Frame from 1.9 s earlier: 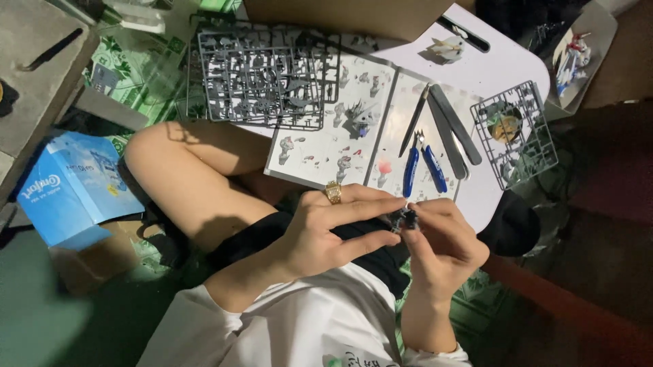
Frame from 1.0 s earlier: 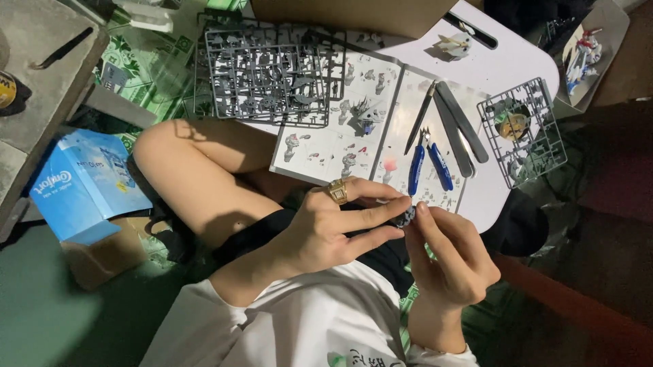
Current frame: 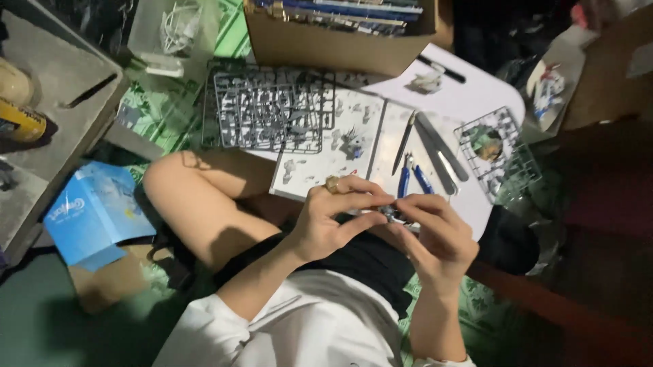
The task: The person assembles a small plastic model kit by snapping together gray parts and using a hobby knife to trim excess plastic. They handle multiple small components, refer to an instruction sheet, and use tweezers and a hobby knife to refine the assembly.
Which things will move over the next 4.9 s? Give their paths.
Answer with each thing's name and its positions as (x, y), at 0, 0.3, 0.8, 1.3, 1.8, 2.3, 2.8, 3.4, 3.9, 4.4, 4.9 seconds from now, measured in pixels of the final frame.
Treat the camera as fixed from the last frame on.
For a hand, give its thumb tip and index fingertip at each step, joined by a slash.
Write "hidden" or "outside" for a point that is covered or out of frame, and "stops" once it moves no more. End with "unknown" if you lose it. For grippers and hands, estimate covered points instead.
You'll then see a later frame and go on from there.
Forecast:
small gray and white model assembly: (391, 213) (396, 217) (382, 208) (381, 204) (390, 207) (392, 214) (390, 212) (385, 208) (390, 202) (399, 191) (385, 189)
left hand: (387, 214)/(393, 201) (387, 218)/(391, 203) (379, 211)/(379, 200) (377, 202)/(376, 191) (385, 200)/(383, 187) (385, 207)/(386, 196) (384, 206)/(383, 193) (384, 205)/(383, 189) (371, 182)/(381, 168) (381, 188)/(385, 171) (381, 198)/(387, 176)
right hand: (389, 221)/(401, 204) (386, 223)/(400, 204) (382, 213)/(386, 202) (382, 210)/(385, 199) (391, 222)/(391, 202) (390, 230)/(398, 213) (389, 226)/(393, 206) (386, 223)/(388, 208) (397, 201)/(392, 185) (388, 201)/(396, 185) (390, 194)/(397, 179)

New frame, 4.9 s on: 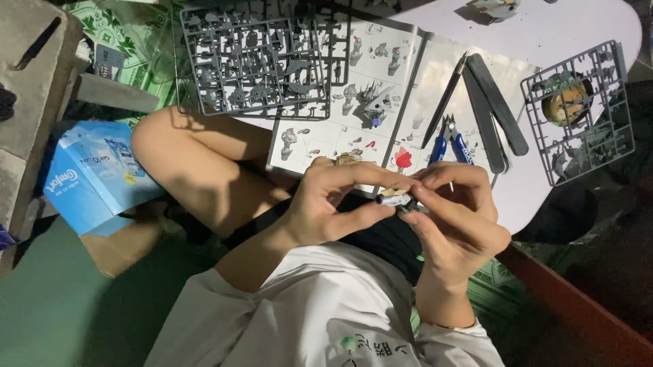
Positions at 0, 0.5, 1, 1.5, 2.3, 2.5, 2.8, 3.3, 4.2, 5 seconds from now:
small gray and white model assembly: (400, 201) (387, 209) (397, 204) (415, 188) (409, 200) (411, 201) (415, 201) (421, 191) (417, 193) (411, 180)
left hand: (393, 212)/(404, 184) (396, 221)/(402, 200) (395, 214)/(404, 195) (404, 191)/(408, 173) (410, 204)/(412, 189) (412, 205)/(412, 189) (415, 202)/(416, 191) (415, 201)/(416, 192) (405, 194)/(407, 187) (417, 201)/(409, 168)
right hand: (407, 208)/(419, 188) (411, 217)/(417, 204) (410, 205)/(413, 194) (411, 190)/(419, 179) (413, 206)/(419, 196) (416, 208)/(423, 196) (418, 206)/(426, 200) (412, 204)/(423, 192) (414, 198)/(417, 183) (427, 184)/(392, 176)

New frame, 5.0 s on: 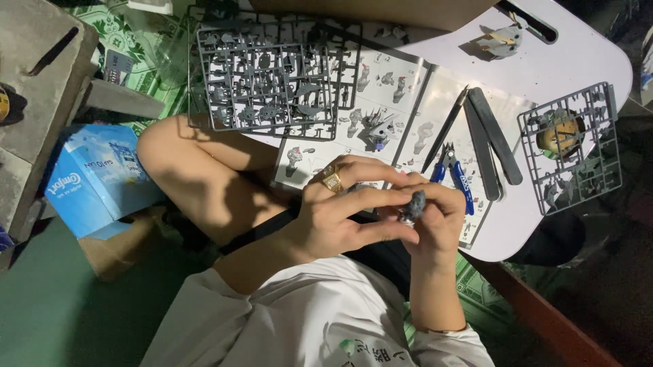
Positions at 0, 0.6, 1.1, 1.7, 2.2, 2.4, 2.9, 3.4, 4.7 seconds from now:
small gray and white model assembly: (412, 207) (420, 214) (407, 220) (411, 223) (413, 209) (417, 209) (414, 212) (414, 210) (415, 219)
left hand: (418, 229)/(412, 198) (407, 207)/(417, 205) (407, 230)/(419, 210) (410, 236)/(420, 212) (408, 224)/(410, 192) (409, 232)/(416, 191) (417, 225)/(424, 197) (416, 225)/(418, 199) (418, 233)/(425, 212)
right hand: (427, 211)/(393, 199) (457, 208)/(409, 197) (413, 223)/(431, 212) (417, 225)/(427, 215) (420, 218)/(439, 202) (428, 216)/(441, 198) (412, 217)/(421, 200) (422, 214)/(430, 208) (428, 217)/(436, 215)

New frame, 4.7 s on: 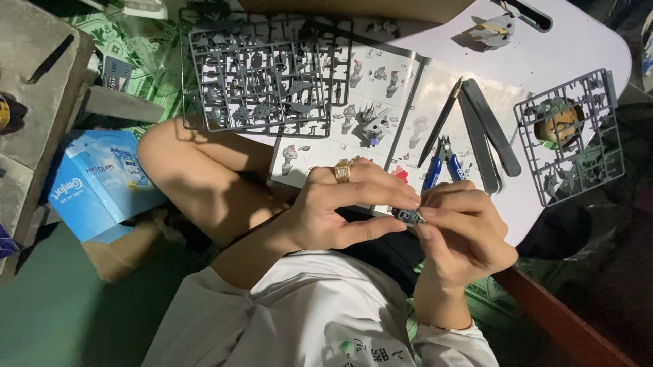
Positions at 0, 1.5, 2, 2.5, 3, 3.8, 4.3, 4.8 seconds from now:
small gray and white model assembly: (407, 215) (392, 214) (406, 237) (409, 243) (415, 249) (416, 248) (416, 216) (464, 180)
black hobby knife: (440, 122) (490, 187) (456, 290) (489, 314) (480, 324) (475, 319) (485, 296) (517, 237)
left hand: (409, 228)/(415, 207) (396, 226)/(394, 205) (408, 246)/(413, 229) (412, 258)/(415, 238) (412, 265)/(414, 237) (411, 269)/(416, 236) (391, 234)/(409, 226) (288, 113)/(289, 103)
right hand: (421, 213)/(429, 210) (478, 165)/(489, 149) (480, 294)/(463, 272) (474, 298)/(456, 270) (452, 295)/(455, 267) (450, 289)/(452, 266) (473, 277)/(466, 241) (495, 192)/(486, 177)

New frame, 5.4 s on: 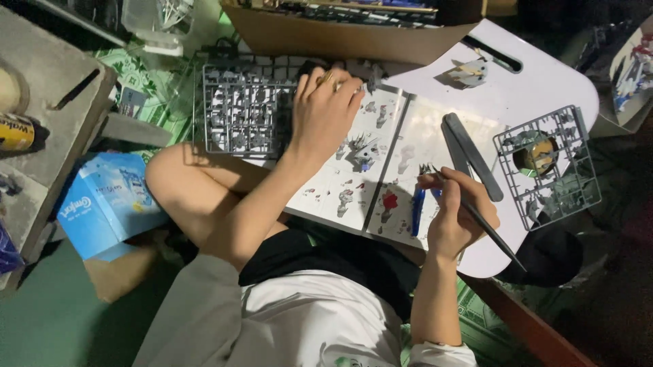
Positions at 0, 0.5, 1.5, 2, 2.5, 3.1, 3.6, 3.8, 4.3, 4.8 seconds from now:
small gray and white model assembly: (428, 173) (407, 208) (402, 220) (404, 225) (405, 215) (413, 201) (400, 205) (409, 206) (407, 211) (406, 229)
black hobby knife: (480, 219) (473, 247) (463, 270) (466, 289) (462, 255) (472, 243) (461, 243) (476, 246) (471, 271) (454, 289)
left hand: (364, 96)/(360, 91) (398, 218)/(399, 201) (395, 229)/(398, 207) (400, 246)/(398, 221) (159, 220)/(163, 223) (172, 218)/(180, 232) (189, 241)/(191, 255) (207, 230)/(207, 243) (409, 229)/(413, 195) (391, 234)/(397, 213)
right hand: (448, 178)/(439, 170) (414, 208)/(437, 200) (417, 228)/(428, 227) (433, 237)/(436, 219) (393, 227)/(425, 205) (401, 218)/(434, 192) (390, 213)/(420, 189) (397, 216)/(428, 192) (407, 226)/(427, 212) (432, 265)/(434, 246)

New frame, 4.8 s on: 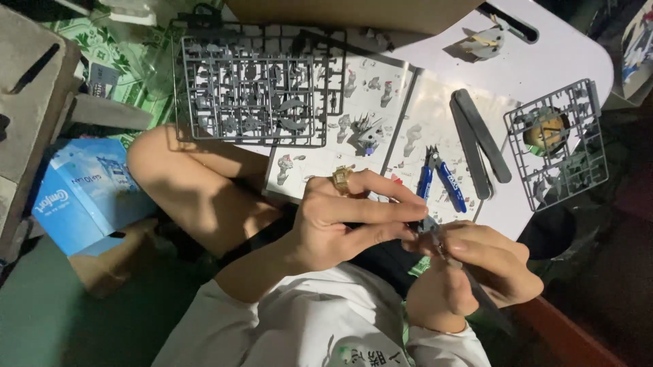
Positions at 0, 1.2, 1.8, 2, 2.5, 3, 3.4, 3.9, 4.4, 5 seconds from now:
small gray and white model assembly: (425, 225) (441, 232) (444, 230) (444, 227) (445, 227) (442, 225) (441, 223) (437, 232) (434, 244) (441, 249)
black hobby knife: (476, 287) (484, 302) (487, 300) (487, 300) (488, 300) (486, 296) (481, 294) (490, 316) (495, 305) (498, 314)
left hand: (411, 232)/(420, 211) (421, 246)/(431, 226) (421, 243)/(434, 225) (424, 241)/(435, 223) (425, 243)/(439, 225) (426, 235)/(436, 223) (423, 237)/(436, 220) (421, 245)/(434, 222) (419, 246)/(429, 237) (425, 254)/(431, 248)
right hand: (452, 261)/(454, 242) (462, 275)/(466, 257) (463, 274)/(466, 254) (466, 273)/(466, 252) (469, 273)/(467, 254) (464, 270)/(467, 250) (460, 265)/(460, 250) (479, 295)/(486, 259) (468, 281)/(470, 261) (464, 292)/(462, 272)

